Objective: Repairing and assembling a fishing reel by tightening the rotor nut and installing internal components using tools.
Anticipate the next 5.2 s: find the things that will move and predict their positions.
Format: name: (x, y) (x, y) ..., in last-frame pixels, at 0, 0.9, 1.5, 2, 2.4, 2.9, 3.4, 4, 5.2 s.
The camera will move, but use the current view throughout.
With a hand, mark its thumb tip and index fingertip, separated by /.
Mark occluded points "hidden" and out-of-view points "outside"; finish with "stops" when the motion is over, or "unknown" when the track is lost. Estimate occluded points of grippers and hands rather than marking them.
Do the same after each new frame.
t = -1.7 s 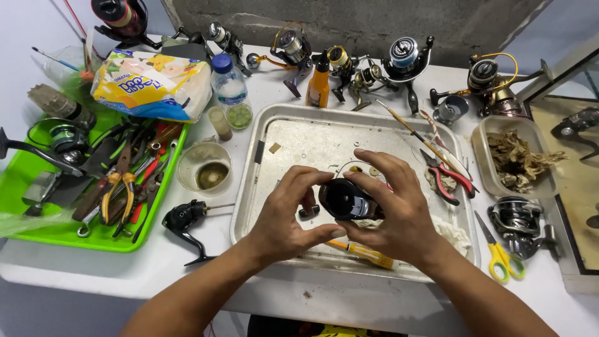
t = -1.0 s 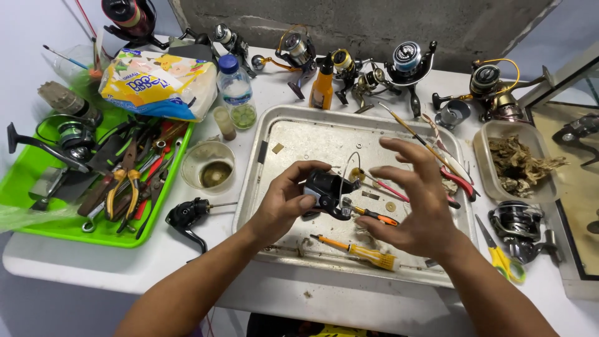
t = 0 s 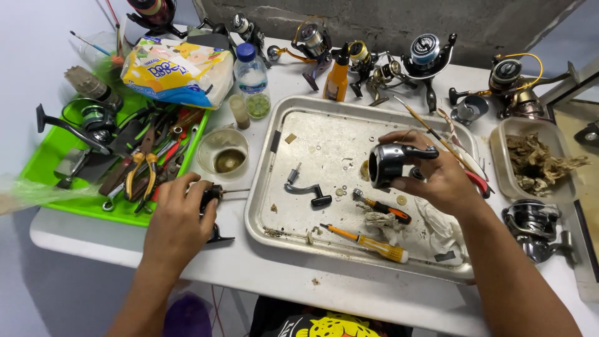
black reel rotor with wire bail: (391, 164) (420, 167) (415, 181) (380, 187) (370, 184) (373, 191) (340, 163) (326, 149) (339, 153)
black reel body with shaft: (206, 198) (191, 219) (353, 182) (344, 182) (337, 179) (347, 190) (328, 184) (321, 174) (352, 174)
left hand: (213, 201)/(207, 183) (201, 231)/(204, 198) (361, 196)/(358, 164) (355, 205)/(359, 161) (349, 203)/(349, 146) (359, 205)/(378, 176) (301, 152)/(334, 138) (287, 152)/(279, 108) (344, 185)/(332, 132)
right hand: (388, 186)/(383, 153) (446, 180)/(384, 153) (436, 191)/(380, 165) (378, 208)/(382, 163) (379, 191)/(374, 160) (377, 181)/(366, 195) (402, 193)/(392, 138) (385, 218)/(389, 201) (382, 187)/(374, 174)

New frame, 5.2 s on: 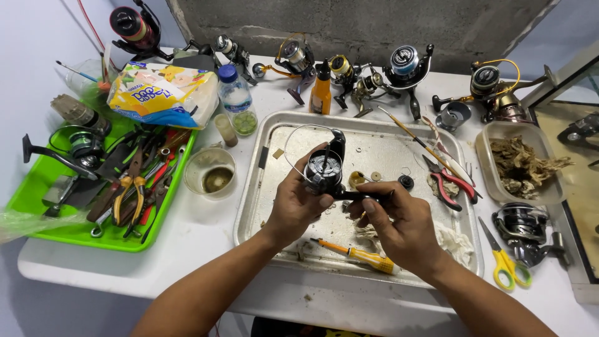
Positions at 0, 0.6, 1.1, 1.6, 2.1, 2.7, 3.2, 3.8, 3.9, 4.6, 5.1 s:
left hand: (331, 201)/(317, 148) (295, 166)/(302, 147) (288, 176)/(309, 148) (312, 178)/(324, 155) (296, 165)/(318, 150) (308, 176)/(319, 149) (305, 172)/(315, 149) (283, 169)/(314, 150) (287, 176)/(315, 152) (314, 174)/(306, 140) (307, 175)/(313, 144)
right hand: (367, 201)/(359, 188) (372, 199)/(360, 189) (377, 194)/(364, 186) stops

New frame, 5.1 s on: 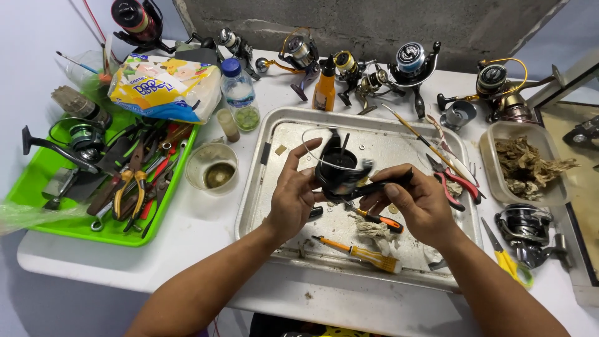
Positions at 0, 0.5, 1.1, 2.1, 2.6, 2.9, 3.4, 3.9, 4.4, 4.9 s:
black reel rotor with wire bail: (337, 167) (310, 163) (291, 154) (283, 165) (292, 173) (292, 173) (314, 190) (317, 193) (323, 201) (329, 204)
black reel body with shaft: (339, 192) (314, 185) (295, 175) (277, 177) (280, 187) (282, 188) (298, 200) (299, 202) (309, 212) (314, 217)
small metal rotor nut: (362, 147) (362, 147) (362, 147) (362, 147) (373, 157) (381, 163) (393, 175) (394, 188) (390, 188) (379, 190)
left hand: (310, 172)/(317, 141) (323, 180)/(317, 149) (300, 176)/(291, 130) (294, 186)/(288, 143) (302, 195)/(300, 150) (301, 196)/(299, 151) (326, 211)/(326, 168) (327, 213)/(329, 173) (328, 225)/(336, 184) (332, 226)/(344, 190)
right hand: (384, 189)/(370, 181) (373, 202)/(362, 163) (413, 156)/(411, 145) (385, 153)/(382, 143) (363, 152)/(370, 146) (369, 154)/(372, 146) (401, 179)/(394, 168) (397, 195)/(397, 184) (393, 192)/(390, 183) (386, 191)/(383, 186)

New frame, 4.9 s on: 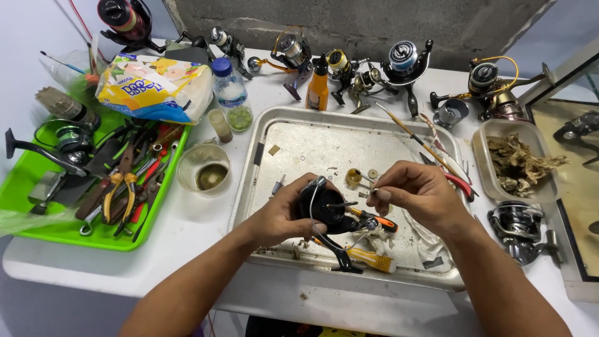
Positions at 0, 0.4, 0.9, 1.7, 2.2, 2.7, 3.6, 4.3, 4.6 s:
black reel rotor with wire bail: (323, 206) (327, 211) (328, 211) (329, 206) (335, 214) stops
small metal rotor nut: (373, 191) (363, 187) (360, 185) (366, 208) hidden hidden hidden hidden hidden
left hand: (326, 228)/(338, 192) (326, 233)/(342, 203) (329, 232)/(343, 200) (336, 230)/(344, 185) (348, 240)/(350, 195) stops
right hand: (380, 192)/(377, 187) (369, 189)/(364, 182) (364, 191)/(359, 178) (373, 213)/(363, 203) (353, 220)/(348, 212) (351, 219)/(351, 211) (353, 218)/(348, 215) stops

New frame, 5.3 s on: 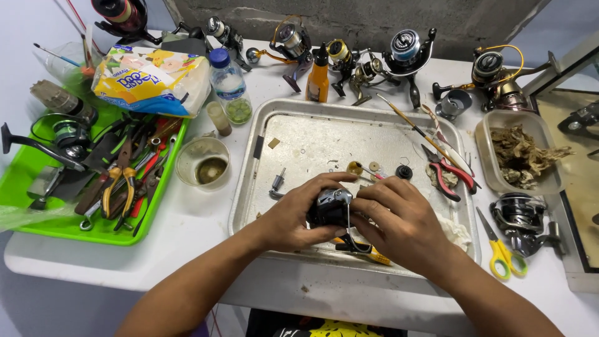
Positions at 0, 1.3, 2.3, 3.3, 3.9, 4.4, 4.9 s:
left hand: (347, 234)/(350, 190) (338, 234)/(354, 195) (339, 239)/(354, 204) (343, 244)/(354, 207) (341, 241)/(362, 192) stops
right hand: (348, 211)/(347, 205) (353, 221)/(347, 224) (352, 221)/(348, 222) (352, 224)/(352, 215) (350, 223)/(349, 217) (352, 222)/(357, 217) (354, 223)/(351, 219)

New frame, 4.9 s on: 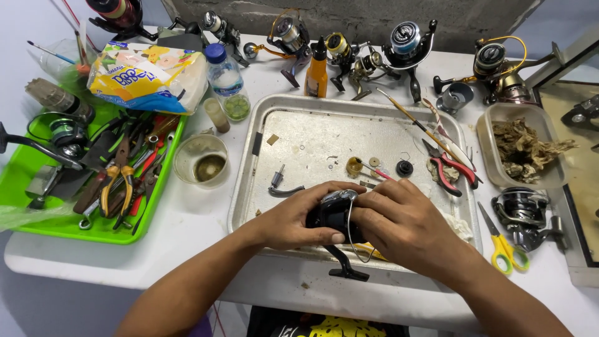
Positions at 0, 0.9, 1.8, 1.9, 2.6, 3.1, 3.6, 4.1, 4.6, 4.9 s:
left hand: (342, 238)/(361, 190) (345, 243)/(359, 198) (338, 232)/(351, 194) (339, 233)/(353, 191) (339, 233)/(352, 195) (342, 236)/(352, 195) (345, 239)/(352, 197) (343, 231)/(349, 193) (345, 235)/(349, 191) (345, 227)/(352, 197)
right hand: (355, 219)/(352, 215) (351, 228)/(360, 213) (346, 229)/(351, 205) (345, 230)/(349, 208) (344, 231)/(349, 207) (351, 222)/(352, 210) (351, 217)/(356, 214) (350, 219)/(350, 207) (347, 218)/(353, 214) (350, 222)/(355, 214)

